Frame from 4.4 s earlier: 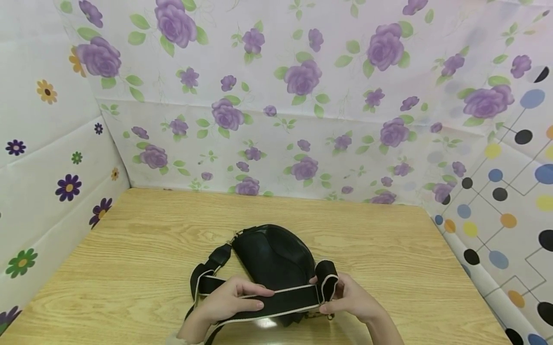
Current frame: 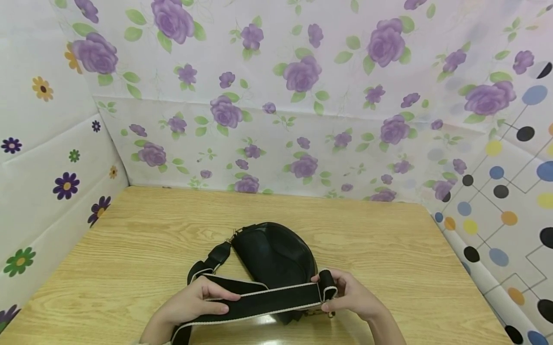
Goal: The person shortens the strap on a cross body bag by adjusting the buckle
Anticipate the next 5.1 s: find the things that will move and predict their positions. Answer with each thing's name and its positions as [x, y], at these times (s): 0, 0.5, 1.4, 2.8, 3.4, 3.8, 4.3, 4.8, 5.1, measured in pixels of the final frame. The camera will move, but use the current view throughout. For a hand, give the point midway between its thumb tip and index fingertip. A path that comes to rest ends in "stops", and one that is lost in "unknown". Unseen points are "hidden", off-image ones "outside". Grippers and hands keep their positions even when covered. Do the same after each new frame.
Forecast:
left hand: [232, 299] [230, 300] [242, 310] [260, 299] [250, 297] [244, 296] [238, 297] [231, 298] [227, 298]

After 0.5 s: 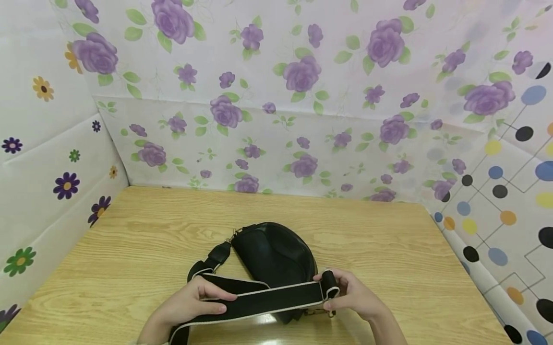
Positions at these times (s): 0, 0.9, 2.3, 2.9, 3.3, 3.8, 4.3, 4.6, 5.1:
left hand: [230, 299] [242, 309] [260, 298] [250, 296] [244, 296] [238, 297] [231, 298] [227, 297] [223, 299]

